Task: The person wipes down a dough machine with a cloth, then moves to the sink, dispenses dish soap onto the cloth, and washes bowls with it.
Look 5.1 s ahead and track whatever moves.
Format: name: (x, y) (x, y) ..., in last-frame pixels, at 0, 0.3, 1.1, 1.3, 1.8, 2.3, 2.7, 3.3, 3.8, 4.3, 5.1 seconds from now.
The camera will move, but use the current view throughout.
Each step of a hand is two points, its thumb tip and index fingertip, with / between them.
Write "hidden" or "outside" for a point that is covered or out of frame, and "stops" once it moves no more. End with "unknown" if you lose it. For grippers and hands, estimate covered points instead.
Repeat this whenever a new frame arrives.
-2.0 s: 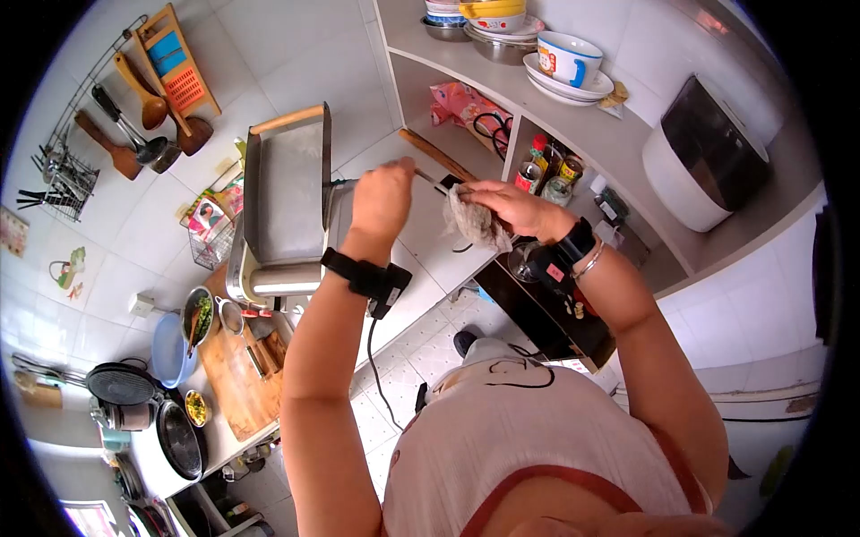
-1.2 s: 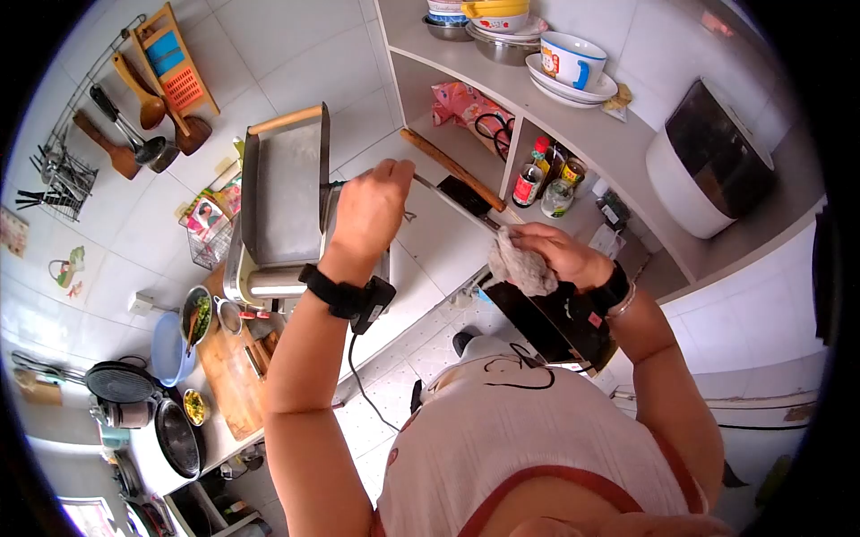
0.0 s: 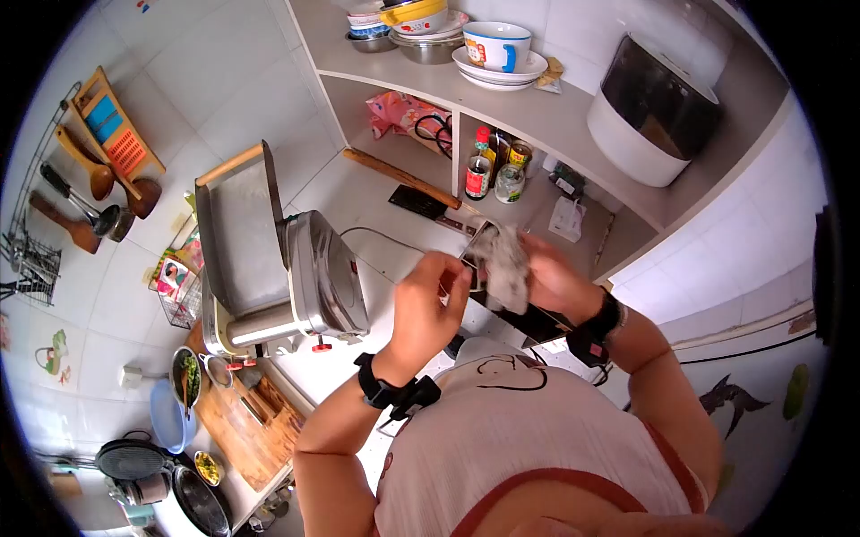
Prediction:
gray dishcloth: (503, 266) (445, 250) (429, 325) (417, 301) (414, 289) (414, 286) (422, 272) (428, 304) (421, 275) (350, 243) hidden
gray power cord: (410, 247) (402, 229) (404, 294) (394, 281) (419, 269) (430, 361) (403, 380) (397, 331) (443, 329) (405, 356) (406, 348)
left hand: (463, 279)/(458, 265) (449, 292)/(423, 263) (402, 368)/(396, 338) (405, 346)/(399, 328) (426, 312)/(425, 323) (437, 459)/(432, 465) (351, 507)/(364, 507) (433, 345)/(421, 346) (458, 353)/(449, 368) (450, 430)/(443, 448) (439, 432)/(437, 450)
right hand: (510, 244)/(485, 237) (455, 228)/(427, 224) (432, 294)/(408, 295) (428, 269)/(405, 282) (415, 281)/(405, 285) (414, 263)/(405, 268) (421, 266)/(419, 263) (422, 302)/(422, 295) (419, 255)/(415, 261) (343, 234)/(342, 238) (437, 200)/(435, 194)

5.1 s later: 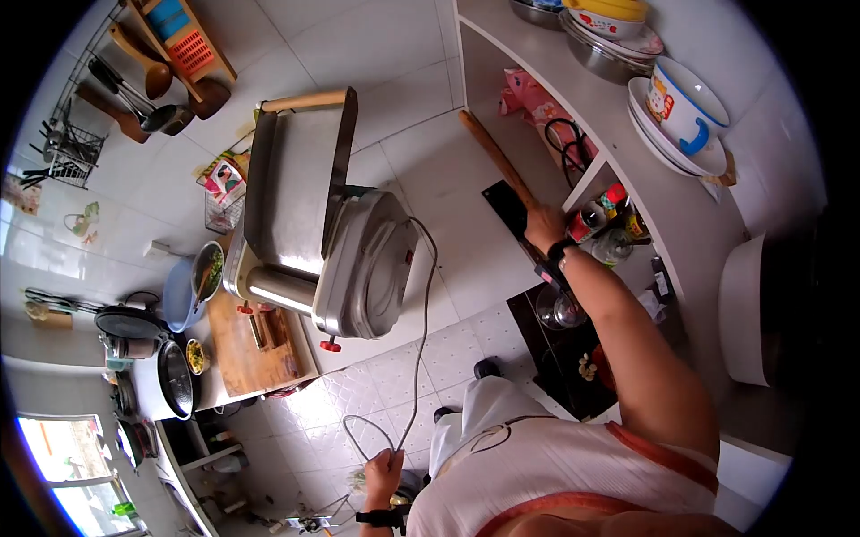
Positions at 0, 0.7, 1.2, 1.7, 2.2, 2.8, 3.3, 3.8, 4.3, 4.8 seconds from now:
gray dishcloth: hidden hidden hidden hidden hidden hidden (515, 329) (247, 458) (199, 504) (173, 503)
gray power cord: (418, 365) (418, 358) (413, 370) (413, 364) (412, 367) (459, 337) (462, 248) (462, 248) hidden hidden
wooden rolling pin: (503, 164) (504, 154) (547, 127) (542, 139) (542, 139) (542, 139) (542, 139) (542, 139) hidden hidden
black cleaver: (511, 215) (511, 215) (511, 215) (511, 215) (505, 215) (515, 141) (500, 145) hidden hidden hidden
left hand: (402, 453)/(391, 466) (403, 455)/(391, 469) (406, 464)/(394, 479) (391, 452)/(379, 464) (392, 451)/(380, 464) (437, 422)/(428, 424) (459, 341)/(448, 312) (246, 469)/(256, 455) (198, 519)/(196, 512) (182, 516)/(185, 512)
right hand: (532, 224)/(534, 215) (520, 220)/(531, 220) (538, 172)/(546, 172) (518, 210)/(518, 207) (508, 264)/(516, 262) (513, 182)/(516, 176) (501, 306)/(506, 303) (234, 435)/(229, 449) (185, 480)/(188, 489) (166, 501)/(165, 502)

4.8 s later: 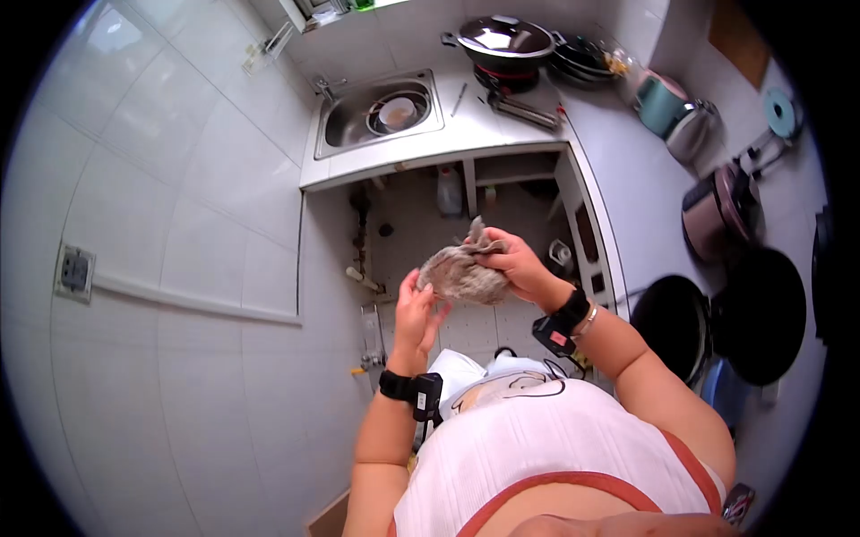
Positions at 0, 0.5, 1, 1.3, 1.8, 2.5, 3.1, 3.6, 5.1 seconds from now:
gray dishcloth: (464, 271) (363, 137) (356, 107) (356, 118) (362, 100) (355, 117) (345, 115) (352, 110) (348, 99)
left hand: (424, 282)/(428, 274) (363, 147)/(374, 142) (357, 122)/(365, 119) (355, 114)/(360, 110) (356, 100)/(364, 98) (350, 113)/(355, 114) (337, 111)/(344, 113) (343, 107)/(350, 106) (341, 103)/(352, 101)
right hand: (475, 263)/(465, 244) (366, 162)/(354, 147) (362, 100)/(356, 97) (386, 92)/(386, 92) (367, 94)/(367, 97) (396, 107)/(397, 107) (371, 64)/(369, 63) outside (349, 101)/(348, 96)

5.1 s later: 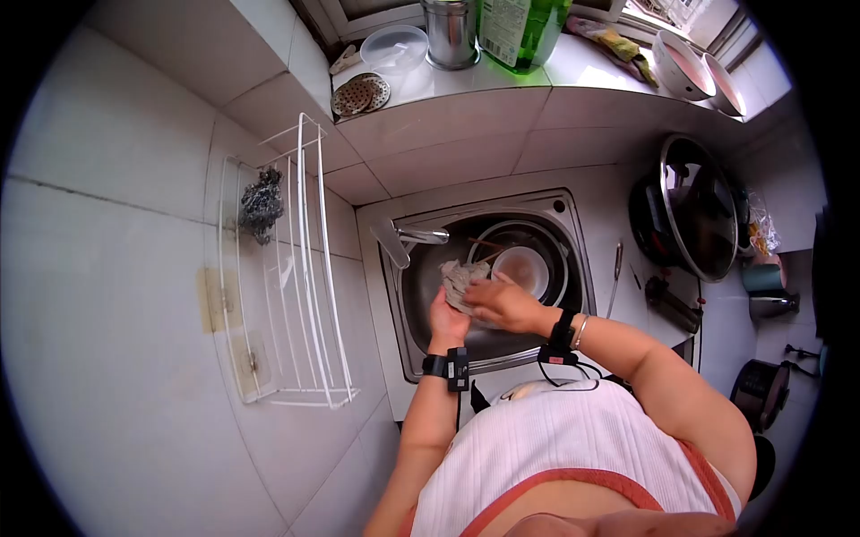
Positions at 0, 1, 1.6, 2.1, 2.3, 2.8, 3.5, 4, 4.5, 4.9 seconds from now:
gray dishcloth: (462, 283) (458, 250) (462, 271) (465, 281) (468, 280) (476, 277) (472, 278) (477, 282) (482, 285) (482, 275)
left hand: (443, 282)/(460, 271) (391, 244)/(404, 250) (431, 274)/(453, 263) (465, 277)/(476, 268) (460, 276)/(469, 268) (459, 271)/(473, 268) (475, 271)/(484, 273) (462, 272)/(480, 265) (468, 268)/(484, 271) (484, 277)/(475, 267)
right hand: (480, 310)/(467, 282) (452, 240)/(443, 235) (467, 249)/(460, 251) (461, 270)/(455, 260) (460, 281)/(451, 274) (463, 283)/(471, 281) (469, 267)/(472, 271) (464, 274)/(464, 268) (474, 258)/(476, 269) (487, 250)/(477, 263)

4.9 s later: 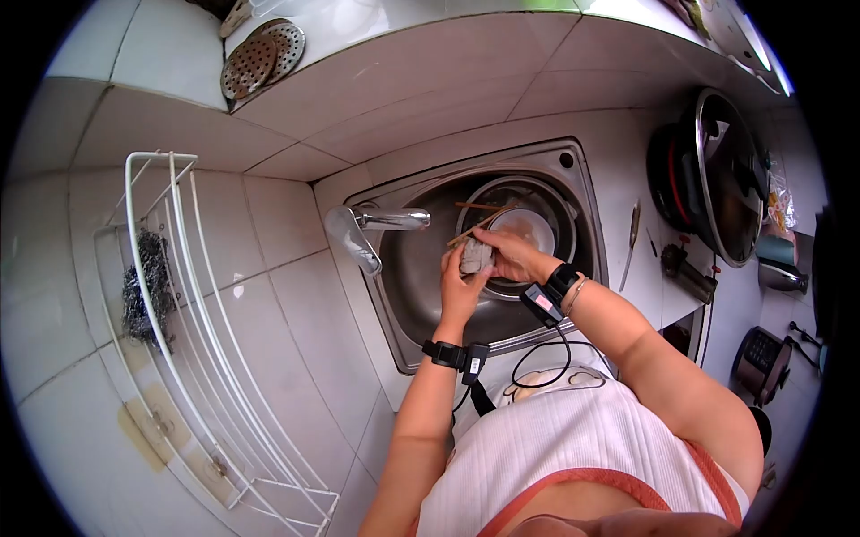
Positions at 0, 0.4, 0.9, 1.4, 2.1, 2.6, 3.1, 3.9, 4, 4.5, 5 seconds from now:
gray dishcloth: (476, 256) (466, 254) (470, 254) (473, 254) (511, 261) (533, 243) (531, 240) (531, 248) (523, 253) (491, 257) (488, 253)
white bowl with red pattern: (520, 242) (520, 242) (520, 242) (520, 242) (520, 242) (518, 244) (525, 241) (531, 254) (524, 259) (488, 265) (481, 261)
left hand: (478, 260)/(466, 244) (443, 252)/(451, 246) (450, 251)/(467, 238) (445, 253)/(455, 250) (499, 247)/(499, 244) (491, 248)/(486, 235) (496, 248)/(488, 248) (508, 282)/(499, 253) (506, 288)/(498, 255) (486, 296)/(464, 268) (474, 292)/(457, 260)
right hand: (480, 225)/(469, 240) (484, 242)/(485, 242) (454, 252)/(458, 254) (485, 225)/(479, 233) (516, 250)/(511, 246) (536, 253)/(539, 229) (554, 240)/(546, 227) (541, 234)/(542, 205) (526, 237)/(523, 206) (508, 256)/(501, 249) (486, 241)/(487, 237)

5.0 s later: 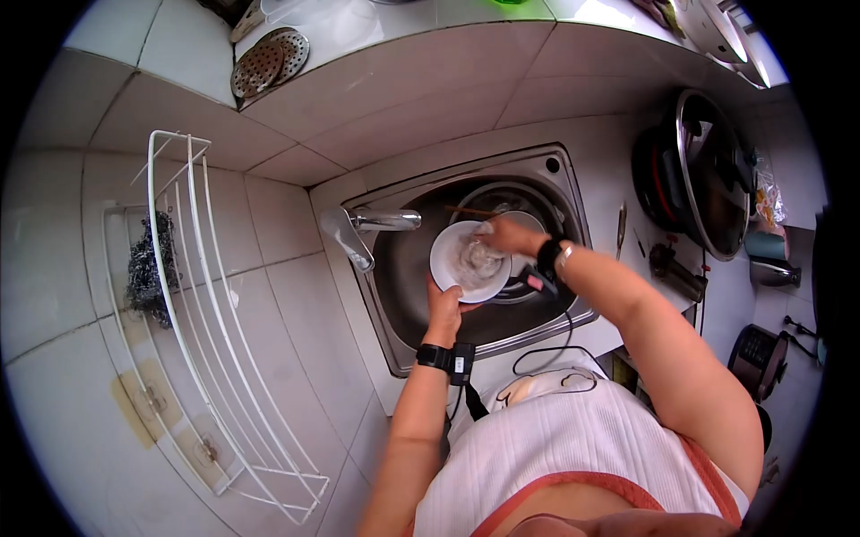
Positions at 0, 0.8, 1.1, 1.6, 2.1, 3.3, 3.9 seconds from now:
gray dishcloth: (478, 256) (487, 250) (478, 263) (462, 274) (483, 260) (475, 254) (462, 268)
white bowl with red pattern: (470, 262) (482, 259) (470, 255) (491, 273) (471, 257) (479, 261) (480, 264)
left hand: (464, 293)/(448, 263) (465, 281)/(455, 245) (477, 288)/(448, 262) (471, 290)/(467, 262) (478, 287)/(463, 266) (461, 269)/(441, 259) (450, 270)/(442, 264)
right hand: (476, 244)/(477, 241) (478, 239)/(475, 232) (492, 256)/(490, 257) (470, 270)/(459, 258) (492, 260)/(489, 251) (474, 248)/(486, 234) (467, 274)/(456, 264)

